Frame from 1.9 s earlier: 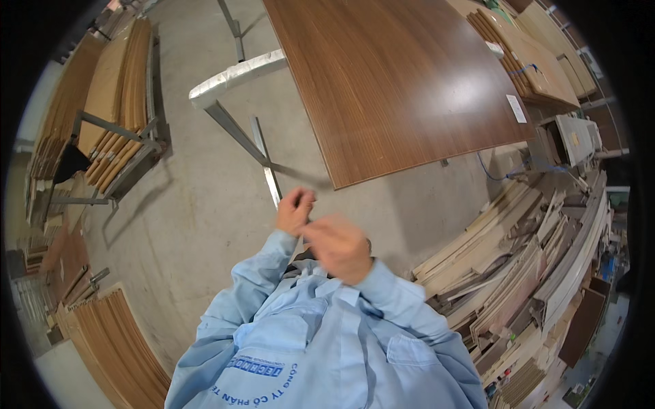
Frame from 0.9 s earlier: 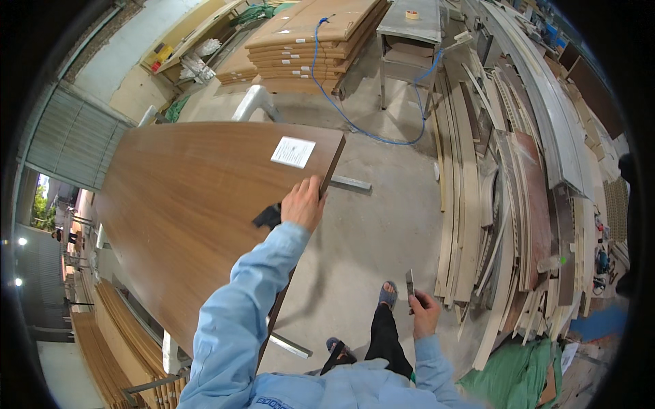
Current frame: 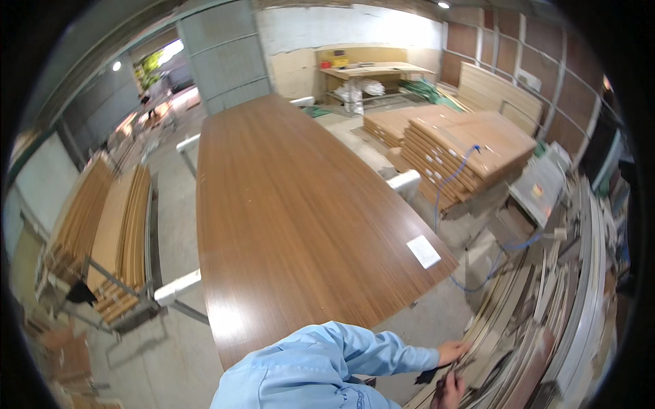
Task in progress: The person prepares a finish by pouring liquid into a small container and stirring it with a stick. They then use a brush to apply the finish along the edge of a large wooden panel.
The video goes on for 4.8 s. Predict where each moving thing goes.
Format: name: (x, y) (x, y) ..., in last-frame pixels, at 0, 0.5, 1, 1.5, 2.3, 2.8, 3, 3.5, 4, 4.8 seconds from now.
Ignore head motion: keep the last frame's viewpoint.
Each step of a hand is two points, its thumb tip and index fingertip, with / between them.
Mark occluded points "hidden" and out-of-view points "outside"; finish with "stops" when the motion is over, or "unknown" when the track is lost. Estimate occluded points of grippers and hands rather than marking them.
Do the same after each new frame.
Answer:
black cloth: (426, 376) (393, 309) (336, 287) outside hidden hidden hidden hidden hidden hidden
shiny metal scraper blade: (451, 372) outside outside outside outside hidden hidden hidden hidden hidden
dark metal scraper blade: (465, 364) outside outside outside outside hidden hidden hidden hidden hidden
left hand: (473, 344)/(469, 348) (385, 307)/(394, 287) (348, 297)/(355, 284) outside unknown
right hand: (450, 376)/(452, 370) outside outside outside outside unknown

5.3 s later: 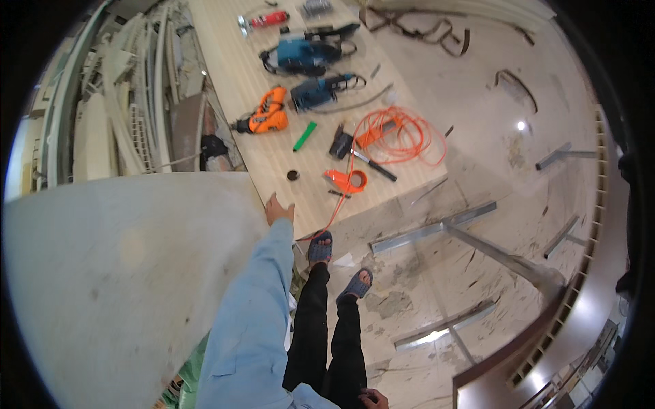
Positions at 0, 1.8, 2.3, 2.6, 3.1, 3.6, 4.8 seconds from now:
small cup of brown finish: (293, 176) outside outside outside outside outside outside
left hand: (293, 206)/(271, 193) outside outside outside outside outside outside
right hand: (362, 396)/(360, 393) outside outside outside outside outside outside

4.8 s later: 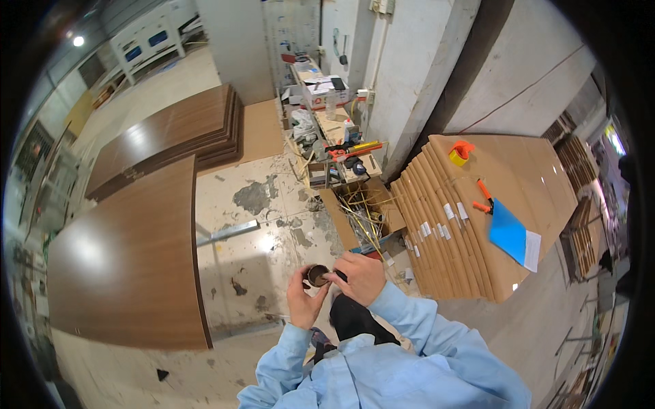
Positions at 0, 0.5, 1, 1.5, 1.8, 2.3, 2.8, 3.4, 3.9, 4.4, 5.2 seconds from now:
black cloth: (340, 275) (327, 150) (336, 139) (336, 131) (309, 103) (288, 87) (294, 85) stops
small cup of brown finish: (317, 276) (253, 151) (260, 93) (286, 79) (306, 82) (312, 82) stops
small thin stirring stick: (323, 278) (259, 150) hidden hidden hidden (313, 83) stops
clear plastic bottle: (331, 105) (331, 105) (331, 105) (333, 110) (310, 85) (293, 74) stops
white bottle cap: hidden (332, 88) (332, 88) (333, 92) (317, 73) (307, 65) (311, 58) stops
left hand: (328, 284)/(311, 266) (261, 164)/(251, 154) (263, 104)/(258, 98) (285, 88)/(284, 82) (305, 90)/(306, 83) (300, 88)/(301, 91) (302, 81)/(302, 88) stops
right hand: (328, 278)/(338, 269) (318, 150)/(320, 141) (327, 136)/(345, 130) (330, 129)/(341, 127) (302, 103)/(312, 105) (287, 83)/(288, 89) (296, 81)/(294, 86) stops

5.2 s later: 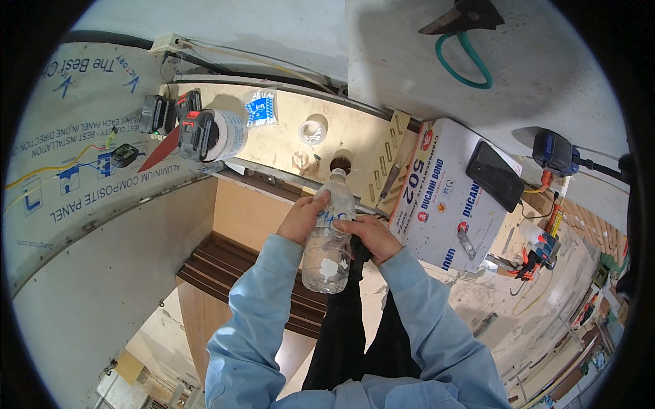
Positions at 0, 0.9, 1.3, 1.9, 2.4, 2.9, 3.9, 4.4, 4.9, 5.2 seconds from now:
white bottle cap: (338, 174) (338, 176) (338, 174) (339, 173) (337, 173) (336, 180) (334, 176) (334, 176) (327, 183) (321, 221)
left hand: (325, 189)/(334, 201) (326, 186)/(341, 195) (324, 184)/(337, 195) (325, 179)/(339, 191) (326, 183)/(337, 195) (332, 194)/(336, 201) (331, 194)/(330, 198) (330, 193)/(329, 197) (321, 198)/(321, 189) (316, 233)/(324, 208)
right hand: (334, 219)/(332, 230) (344, 222)/(326, 225) (340, 219)/(324, 222) (341, 216)/(324, 220) (340, 216)/(323, 220) (338, 231)/(323, 243) (334, 225)/(322, 242) (332, 224)/(320, 241) (328, 252)/(332, 242) (336, 254)/(351, 226)

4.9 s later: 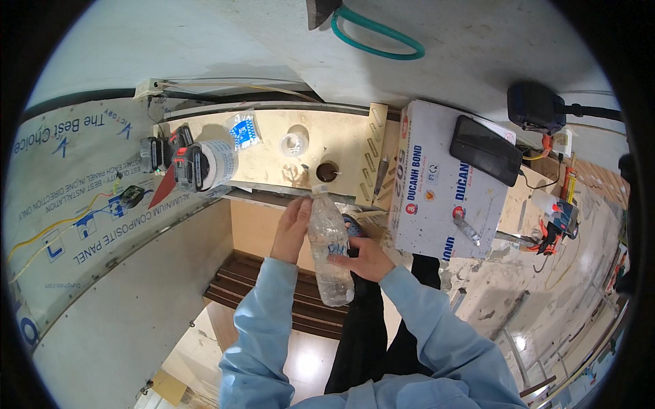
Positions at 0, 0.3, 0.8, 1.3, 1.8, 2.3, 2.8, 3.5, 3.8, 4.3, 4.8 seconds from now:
black cloth: (353, 253) (357, 254) (357, 249) (353, 246) (349, 243) (347, 241) (346, 241) (351, 258) (370, 288) (407, 334) (453, 340)
clear plastic bottle: (330, 247) (336, 237) (336, 228) (339, 231) (336, 233) (333, 234) (331, 234) (329, 235) (345, 272) (398, 337) (456, 351)
white bottle cap: (319, 189) (313, 229) (318, 207) hidden hidden hidden hidden (311, 211) (322, 257) (376, 331) (451, 327)
left hand: (313, 206)/(313, 197) (311, 241)/(313, 216) (330, 215)/(311, 202) (289, 181)/(289, 198) (285, 200)/(288, 216) (288, 201)/(291, 218) (291, 202)/(294, 220) (312, 221)/(308, 201) (320, 269)/(326, 248) (380, 339)/(388, 329) (453, 338)/(463, 313)
right hand: (329, 257)/(335, 246) (342, 257)/(352, 228) (344, 252)/(357, 226) (338, 249)/(356, 228) (335, 247)/(345, 235) (330, 246)/(340, 237) (330, 246)/(339, 236) (337, 259)/(350, 238) (356, 292)/(363, 269) (395, 345)/(393, 322) (439, 354)/(435, 339)

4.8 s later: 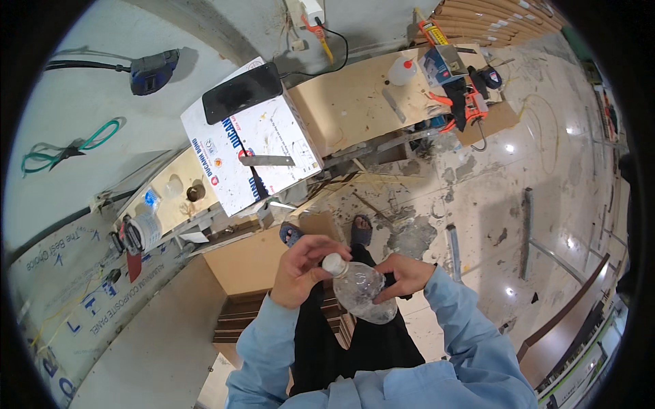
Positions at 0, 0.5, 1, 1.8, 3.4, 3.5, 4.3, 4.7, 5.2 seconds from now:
black cloth: (391, 281) (363, 284) (306, 245) (291, 228) (258, 221) (269, 218) (294, 227) (291, 262) (302, 251)
clear plastic bottle: (361, 290) (342, 293) (289, 242) (269, 226) (214, 229) (214, 229) (214, 229) (214, 229) hidden
white bottle cap: (334, 264) (302, 272) (274, 239) (254, 220) (202, 234) (202, 234) (202, 234) (202, 234) hidden
long thin brush: hidden hidden hidden hidden hidden hidden (287, 223) (286, 255) (317, 247)
left hand: (332, 275)/(333, 241) (300, 269)/(300, 255) (265, 237)/(267, 237) (245, 226)/(245, 219) (194, 254)/(195, 247) (194, 254)/(194, 247) (255, 243)/(254, 236) (245, 236)/(253, 235) (208, 184)/(183, 182)
right hand: (377, 305)/(364, 289) (355, 303)/(345, 287) (306, 251)/(306, 239) (288, 236)/(287, 222) (248, 220)/(250, 215) (259, 216)/(264, 213) (287, 231)/(294, 228) (278, 264)/(271, 249) (293, 243)/(293, 237)

